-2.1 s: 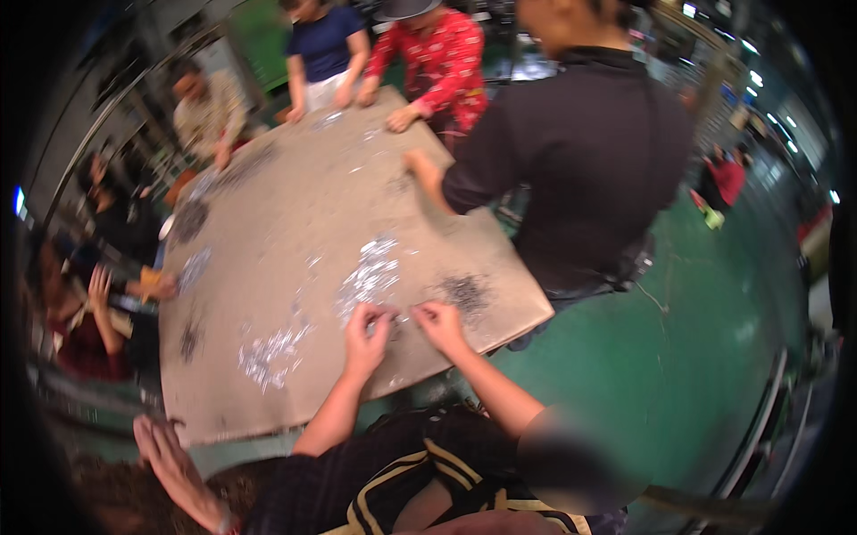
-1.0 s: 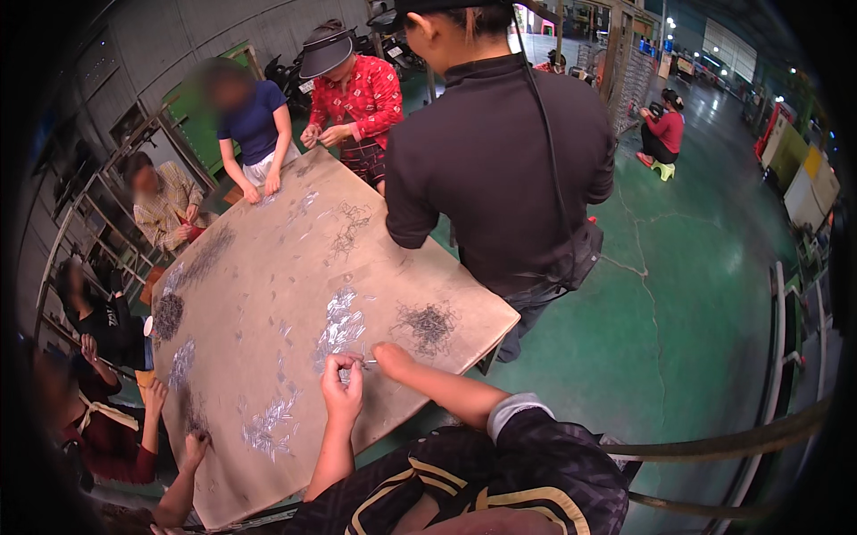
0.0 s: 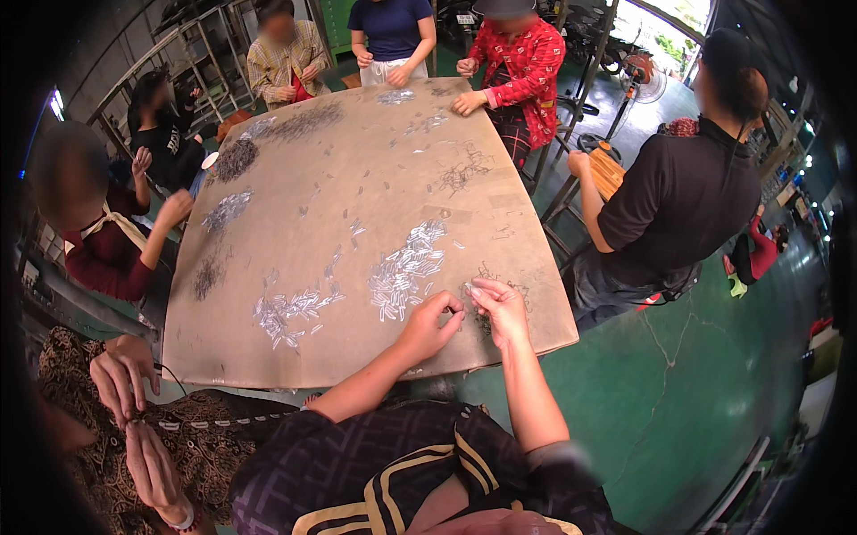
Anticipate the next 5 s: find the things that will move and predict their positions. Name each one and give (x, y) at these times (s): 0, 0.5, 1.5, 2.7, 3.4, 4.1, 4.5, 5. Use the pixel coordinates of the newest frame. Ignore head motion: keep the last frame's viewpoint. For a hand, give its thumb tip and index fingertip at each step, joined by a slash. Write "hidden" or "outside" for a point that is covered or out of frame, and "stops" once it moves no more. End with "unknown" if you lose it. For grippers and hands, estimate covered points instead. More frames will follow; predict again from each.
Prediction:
chain of wire hooks and silver clips: (463, 313) (471, 302) (511, 306) (519, 348) (465, 321) (418, 317) (420, 319) (456, 326)
small silver clip: hidden hidden hidden hidden hidden (437, 312) (450, 304) (469, 294)
left hand: (461, 315)/(457, 310) (467, 312)/(463, 307) (426, 309)/(420, 291) (453, 305)/(451, 302) (459, 317)/(455, 314) (412, 307)/(411, 305) (413, 313)/(411, 313) (453, 319)/(448, 316)
right hand: (472, 292)/(474, 282) (476, 291)/(475, 281) (514, 307)/(515, 306) (522, 352)/(524, 348) (473, 323)/(475, 316) (440, 317)/(441, 311) (439, 315)/(443, 313) (469, 303)/(471, 302)

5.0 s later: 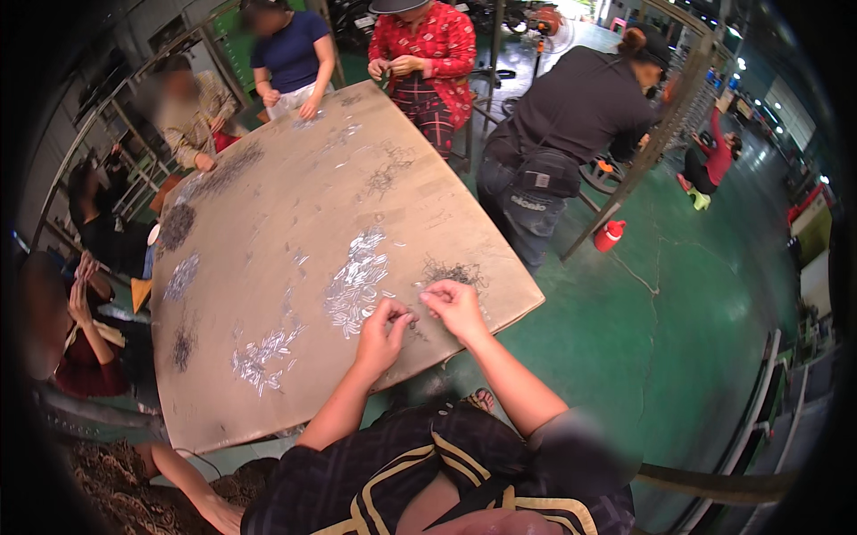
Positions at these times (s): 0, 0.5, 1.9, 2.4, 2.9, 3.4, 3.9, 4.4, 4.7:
chain of wire hooks and silver clips: (414, 322) (436, 306) (493, 330) (486, 347) (500, 352) (517, 380) (507, 392) (501, 402) (497, 402)
small silver clip: (419, 288) (437, 291) hidden hidden hidden hidden hidden hidden hidden
left hand: (409, 316)/(403, 315) (428, 309)/(422, 305) (436, 314)/(431, 315) (425, 313)/(423, 311) (489, 353)/(487, 350) (511, 375)/(511, 370) (500, 388)/(503, 382) (496, 401)/(496, 397) (491, 401)/(491, 397)
right hand: (422, 296)/(424, 295) (440, 296)/(439, 296) (501, 327)/(504, 325) (496, 344)/(498, 343) (503, 363)/(509, 357) (513, 392)/(519, 389) (505, 404)/(510, 401) (497, 412)/(504, 406) (494, 411)/(499, 406)

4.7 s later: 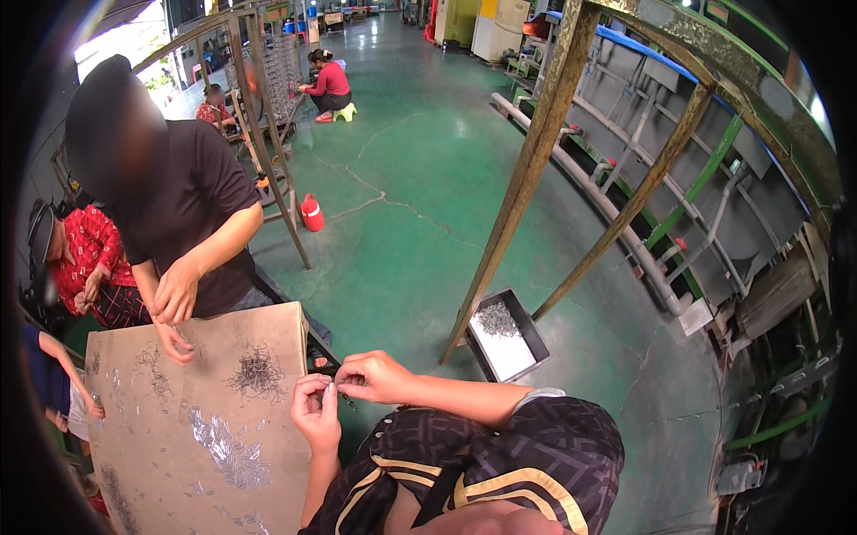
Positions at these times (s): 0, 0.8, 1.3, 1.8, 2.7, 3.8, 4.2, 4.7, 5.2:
chain of wire hooks and silver clips: (333, 383) (331, 384) (340, 407) (331, 426) (307, 405) (314, 387) (315, 392) (313, 407) (321, 431)
small silver clip: hidden hidden (246, 429) (255, 429) (255, 410) hidden hidden hidden hidden
left hand: (330, 387)/(325, 386) (328, 390)/(323, 389) (338, 408)/(332, 406) (334, 432)/(328, 431) (314, 412)/(309, 413) (282, 398)/(284, 401) (293, 399)/(293, 398) (308, 411)/(305, 409) (326, 436)/(320, 434)
right hand: (342, 388)/(341, 382) (339, 390)/(338, 385) (328, 375)/(325, 372) (274, 422)/(267, 417) (301, 399)/(298, 398) (319, 385)/(314, 383) (322, 388)/(316, 384) (320, 404)/(316, 402) (269, 442)/(263, 437)

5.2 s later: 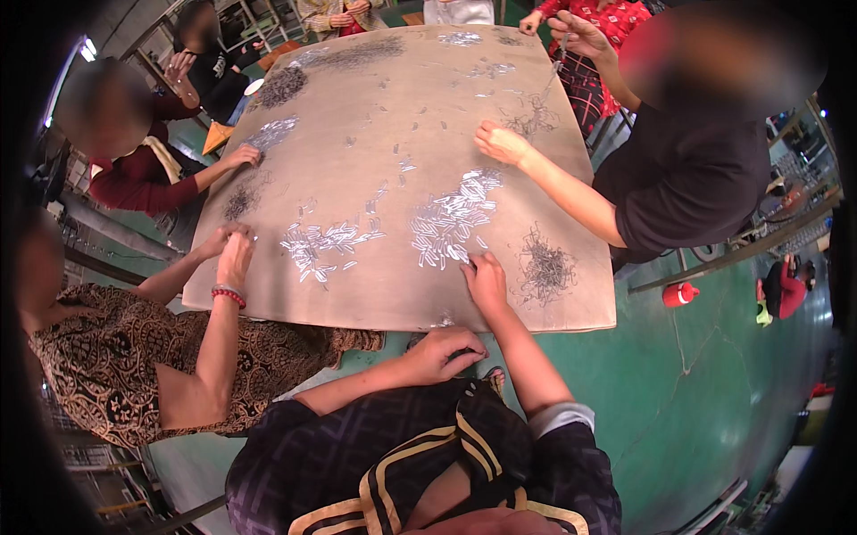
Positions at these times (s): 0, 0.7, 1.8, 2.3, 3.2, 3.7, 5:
chain of wire hooks and silver clips: (483, 356) (481, 335) (496, 353) (500, 354) (501, 343) (500, 346) (483, 346)
small silver clip: (469, 262) (485, 319) hidden hidden hidden hidden hidden
left hand: (477, 359)/(480, 354) (471, 339)/(468, 333) (512, 249)/(508, 246) (492, 268)/(491, 267) (495, 339)/(496, 335) (491, 344)/(493, 340) (478, 350)/(480, 345)
right hand: (466, 265)/(471, 258) (487, 324)/(485, 324) (505, 360)/(507, 355) (504, 361)/(507, 356) (503, 354)/(507, 349) (502, 354)/(506, 350) (493, 308)/(495, 309)

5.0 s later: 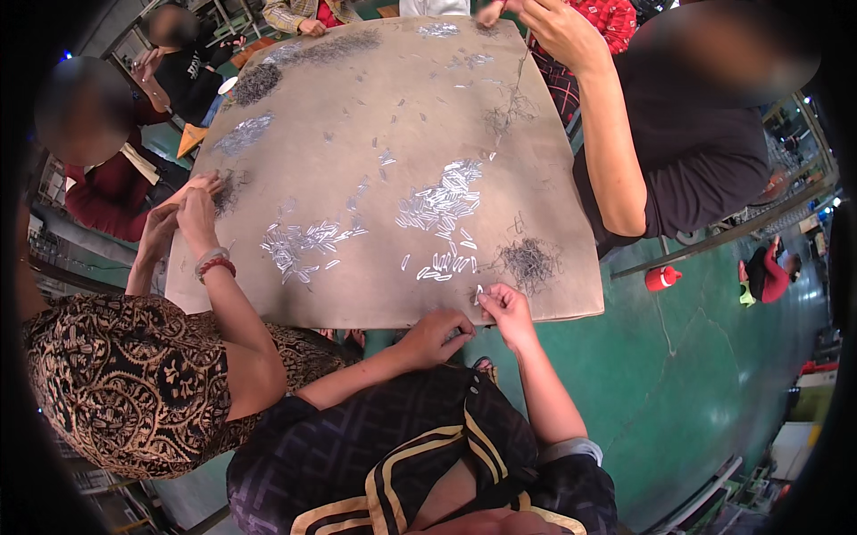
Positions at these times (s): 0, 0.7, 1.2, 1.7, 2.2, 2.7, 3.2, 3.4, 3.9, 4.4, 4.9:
chain of wire hooks and silver clips: (470, 334) (481, 331) (479, 337) (484, 333) (486, 324) (484, 329) (482, 326) (484, 323) (476, 328) (475, 309) (481, 313)
small silver clip: (478, 292) (484, 322) hidden hidden hidden hidden hidden hidden hidden hidden hidden
small silver clip: hidden hidden hidden hidden (474, 259) (474, 259) (474, 259) (474, 259) (470, 258) (482, 288) (486, 296)
left hand: (466, 338)/(467, 333) (473, 341)/(471, 336) (472, 279)/(470, 278) (475, 269)/(473, 268) (480, 325)/(480, 320) (480, 324)/(481, 320) (477, 323)/(478, 321) (474, 333)/(479, 327) (473, 335)/(471, 327) (469, 318)/(468, 310) (474, 320)/(471, 313)
right hand: (478, 297)/(480, 298) (485, 331)/(490, 328) (486, 340)/(491, 339) (492, 339)/(496, 336) (489, 329)/(494, 326) (488, 332)/(492, 329) (486, 331)/(490, 327) (490, 294)/(494, 285) (470, 264)/(472, 257) (484, 296)/(482, 294) (488, 307)/(489, 306)

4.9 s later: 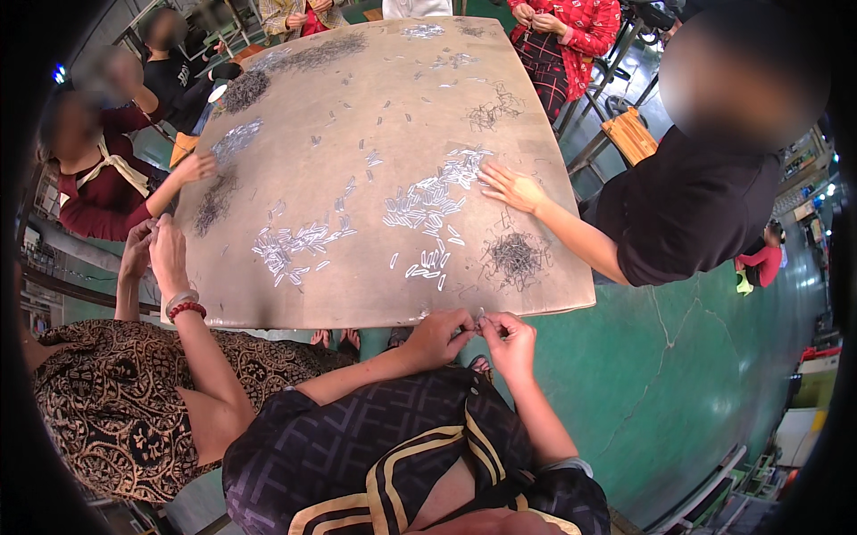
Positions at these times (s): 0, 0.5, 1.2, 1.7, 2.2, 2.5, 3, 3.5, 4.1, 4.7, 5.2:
chain of wire hooks and silver clips: (477, 328) (476, 330) (478, 331) (479, 332) (480, 331) (480, 331) (479, 326) (481, 320) (472, 318) (462, 344) (467, 341)
small silver clip: hidden hidden hidden hidden hidden hidden hidden hidden (439, 277) (443, 282) (457, 279)
left hand: (470, 336)/(466, 328) (467, 320)/(467, 319) (488, 256)/(483, 255) (411, 294)/(411, 292) (460, 295)/(458, 294) (457, 293)/(455, 291) (472, 270)/(470, 269) (475, 317)/(473, 312) (460, 333)/(461, 327) (456, 351)/(458, 345) (463, 348)/(465, 341)

